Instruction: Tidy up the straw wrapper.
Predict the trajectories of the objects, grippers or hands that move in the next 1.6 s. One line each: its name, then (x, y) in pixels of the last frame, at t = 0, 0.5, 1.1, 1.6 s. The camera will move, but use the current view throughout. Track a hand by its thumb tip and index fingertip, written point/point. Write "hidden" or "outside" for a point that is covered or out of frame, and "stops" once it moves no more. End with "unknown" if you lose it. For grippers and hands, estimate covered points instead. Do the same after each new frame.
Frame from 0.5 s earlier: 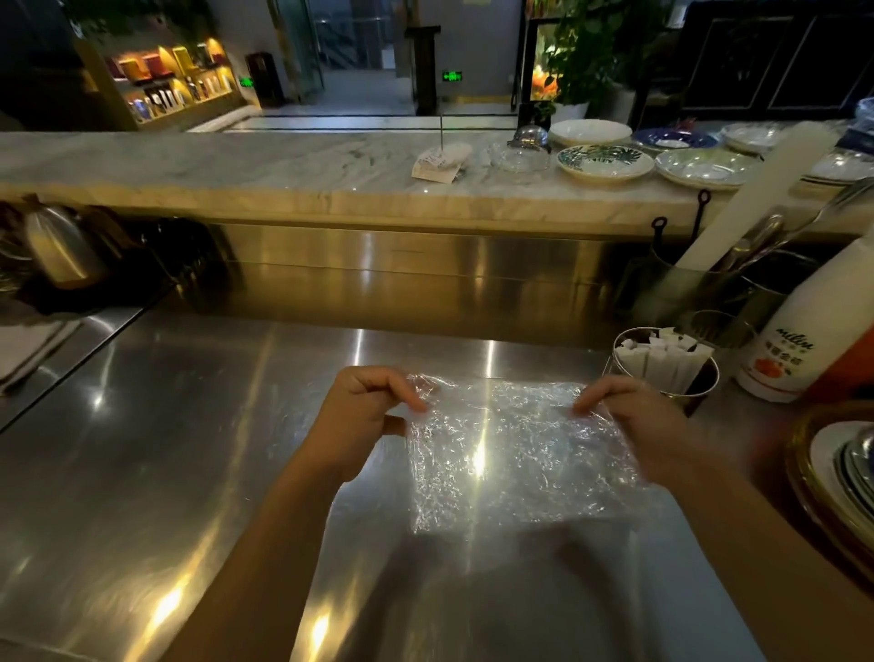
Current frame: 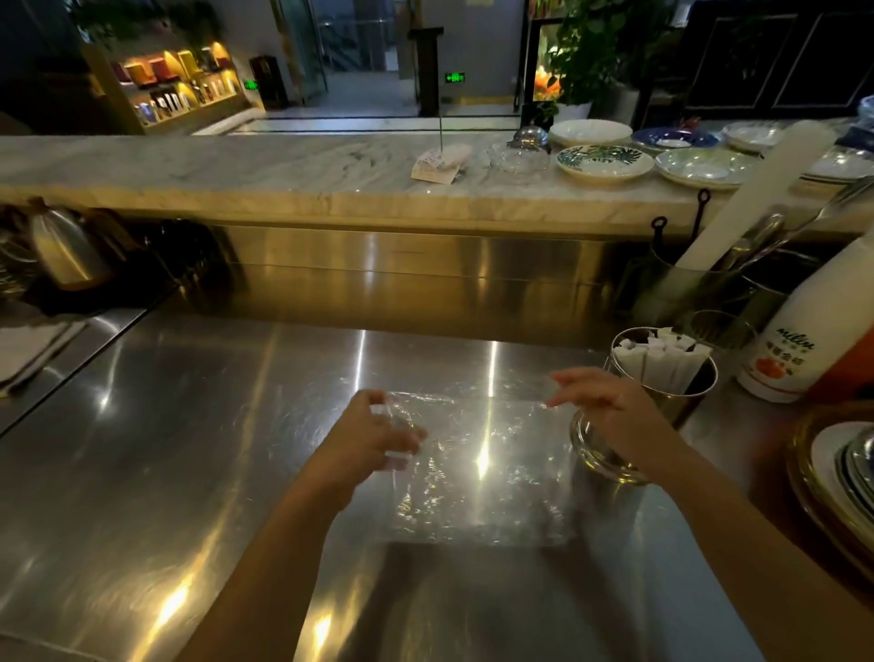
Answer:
clear plastic wrapper: (481, 467) (463, 442) (486, 429) (477, 450)
left hand: (415, 442)/(401, 400) (426, 362)/(425, 341) (466, 441)/(428, 410) (451, 449)/(449, 420)
right hand: (583, 408)/(546, 402) (501, 444)/(496, 434) (512, 432)/(516, 427) (507, 453)/(510, 443)

